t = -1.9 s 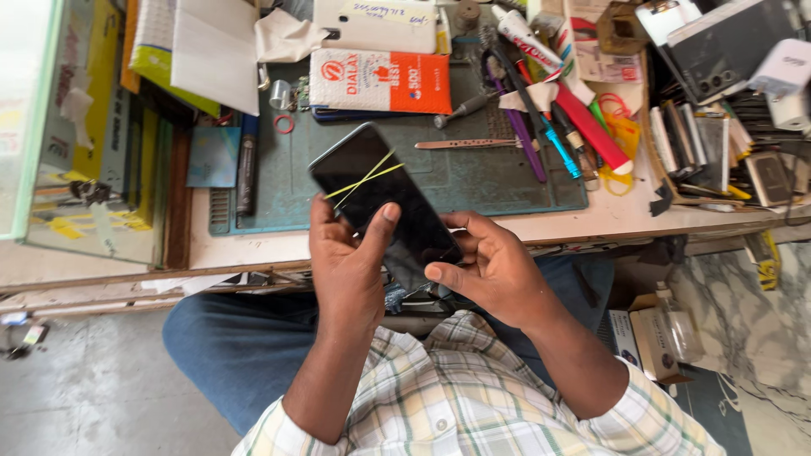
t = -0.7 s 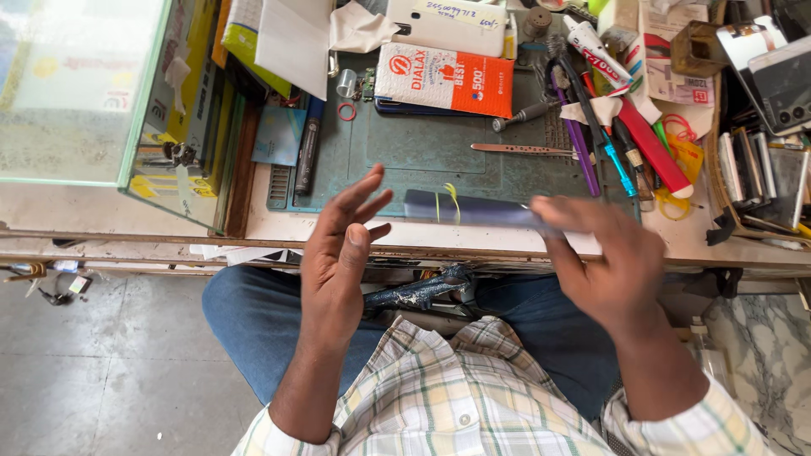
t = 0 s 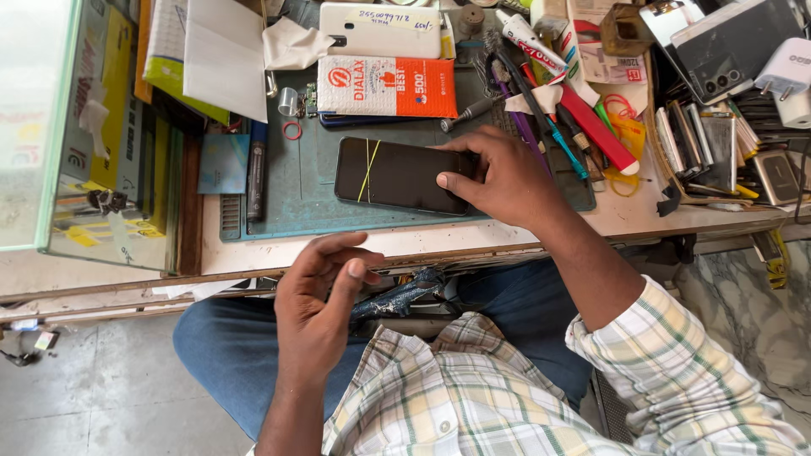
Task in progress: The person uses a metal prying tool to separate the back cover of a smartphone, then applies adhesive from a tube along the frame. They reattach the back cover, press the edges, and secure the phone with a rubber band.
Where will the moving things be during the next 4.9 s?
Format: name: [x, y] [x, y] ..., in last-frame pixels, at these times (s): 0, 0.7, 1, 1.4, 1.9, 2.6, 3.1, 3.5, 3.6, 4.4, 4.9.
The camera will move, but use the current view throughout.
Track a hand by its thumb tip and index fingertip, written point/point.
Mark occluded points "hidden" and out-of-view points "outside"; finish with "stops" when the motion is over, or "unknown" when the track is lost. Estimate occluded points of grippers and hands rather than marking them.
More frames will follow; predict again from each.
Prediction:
red tool with white end: [597, 129] [594, 128] [610, 128] [645, 76] [579, 50] [565, 71] stops
green plastic pry tool: [606, 118] [606, 118] [606, 118] [606, 118] [607, 123] [607, 126] [666, 102] [560, 89] [538, 89] stops
left hand: [358, 262]/[364, 240] [402, 206]/[392, 179] [399, 199]/[379, 160] [399, 202]/[380, 168] [399, 199]/[384, 171] [405, 200]/[392, 175] [407, 200]/[393, 179] stops
right hand: [444, 183]/[443, 150] [601, 174]/[623, 145] [628, 163]/[639, 141] [652, 117]/[662, 97] [578, 94]/[598, 65] [609, 156]/[631, 157] [668, 143]/[702, 148] [616, 99]/[633, 94] [633, 106]/[641, 101] [659, 130]/[666, 130] [630, 112]/[623, 116]

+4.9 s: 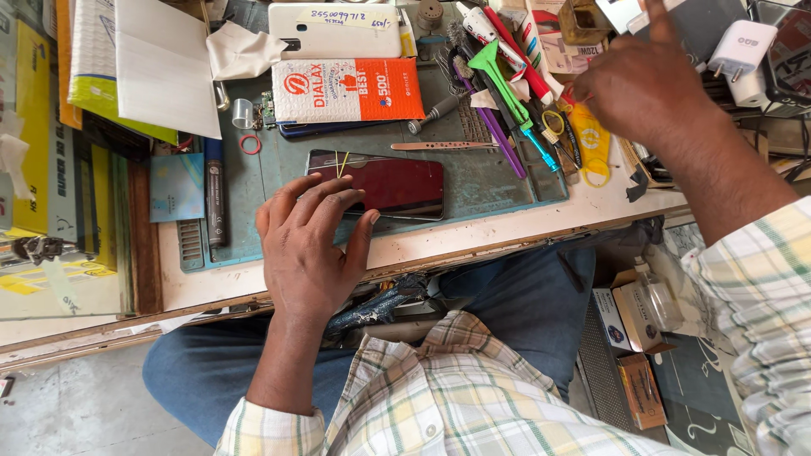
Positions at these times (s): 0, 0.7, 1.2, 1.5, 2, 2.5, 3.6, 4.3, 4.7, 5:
tape-wrapped brush tool: [553, 138] [553, 138] [553, 138] [553, 138] [553, 138] [553, 138] [559, 136] [554, 100] [451, 82] [451, 82]
right hand: [592, 97]/[585, 101] [610, 98]/[608, 88] [591, 104]/[591, 99] [575, 128]/[589, 115] [573, 146]/[581, 114] [581, 150]/[577, 113] [572, 100]/[578, 93] [561, 91]/[573, 77] [583, 141]/[585, 134] [581, 165]/[592, 152]

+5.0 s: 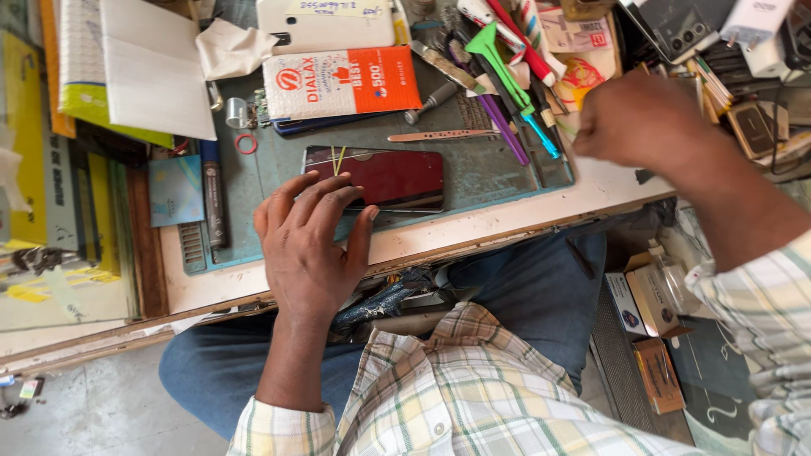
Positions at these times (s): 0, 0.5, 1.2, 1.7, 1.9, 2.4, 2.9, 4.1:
small yellow packet: [584, 126] [584, 126] [592, 151] stops
yellow rubber band: [609, 156] [609, 156] [625, 94] [633, 63] [564, 95] stops
right hand: [585, 148]/[596, 135] [628, 133]/[630, 122] [606, 190]/[613, 180] [644, 83]/[669, 78] [629, 58]/[647, 47] [596, 75]/[606, 81] [618, 96]/[624, 82] [627, 111]/[628, 94]

